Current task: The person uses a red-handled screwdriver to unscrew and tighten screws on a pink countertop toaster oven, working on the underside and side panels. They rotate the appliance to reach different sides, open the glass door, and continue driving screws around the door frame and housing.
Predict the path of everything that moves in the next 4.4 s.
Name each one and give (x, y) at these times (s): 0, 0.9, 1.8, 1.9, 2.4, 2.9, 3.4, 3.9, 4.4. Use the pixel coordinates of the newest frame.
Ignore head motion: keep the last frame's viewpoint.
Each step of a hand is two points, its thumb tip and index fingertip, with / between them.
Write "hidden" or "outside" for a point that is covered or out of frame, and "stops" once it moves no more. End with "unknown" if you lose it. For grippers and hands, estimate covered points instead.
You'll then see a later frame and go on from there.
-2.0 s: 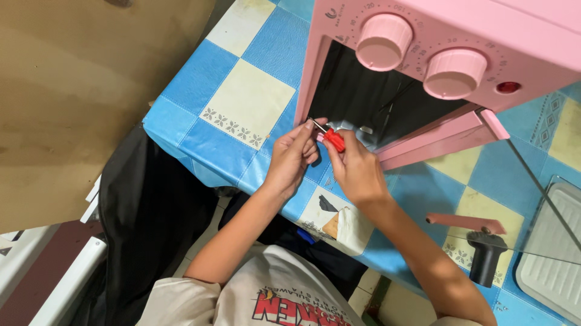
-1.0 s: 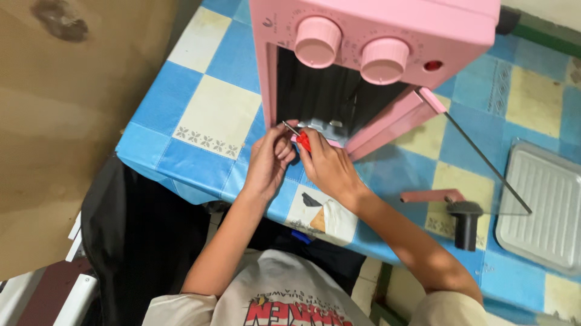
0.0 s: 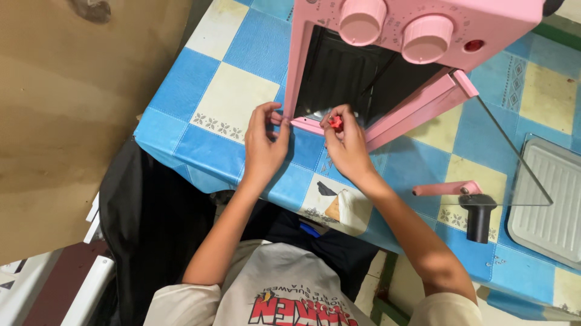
red-handled screwdriver: (336, 122) (309, 121) (372, 166) (371, 170) (376, 192) (408, 210) (439, 239) (510, 310) (536, 322)
small metal screw: hidden hidden (340, 158) (342, 162) (350, 185) (391, 192) (417, 202) (484, 267) (512, 280)
left hand: (287, 115)/(280, 98) (289, 128)/(283, 101) (335, 161)/(337, 148) (337, 164)/(339, 153) (345, 190)/(346, 185) (387, 197)/(395, 189) (411, 213)/(426, 195) (424, 222)/(440, 205) (423, 226)/(438, 211)
right hand: (325, 121)/(330, 115) (302, 111)/(299, 103) (349, 159)/(341, 161) (351, 163)/(342, 163) (356, 186)/(346, 186) (392, 197)/(387, 190) (422, 210)/(424, 203) (484, 270)/(491, 270) (513, 289)/(523, 287)

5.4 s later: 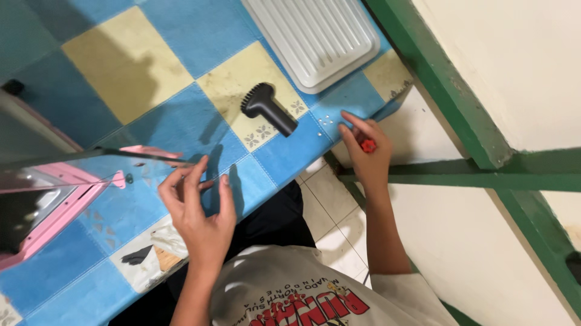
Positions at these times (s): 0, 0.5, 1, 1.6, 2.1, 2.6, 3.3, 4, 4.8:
red-handled screwdriver: (368, 145) (299, 175) (179, 207) (45, 214) outside outside outside outside outside
left hand: (222, 179)/(205, 160) (193, 184)/(174, 171) (119, 213)/(93, 194) outside outside outside outside outside outside
right hand: (341, 128)/(343, 115) (272, 160)/(267, 158) (153, 212)/(128, 195) (35, 236)/(3, 222) outside outside outside outside outside

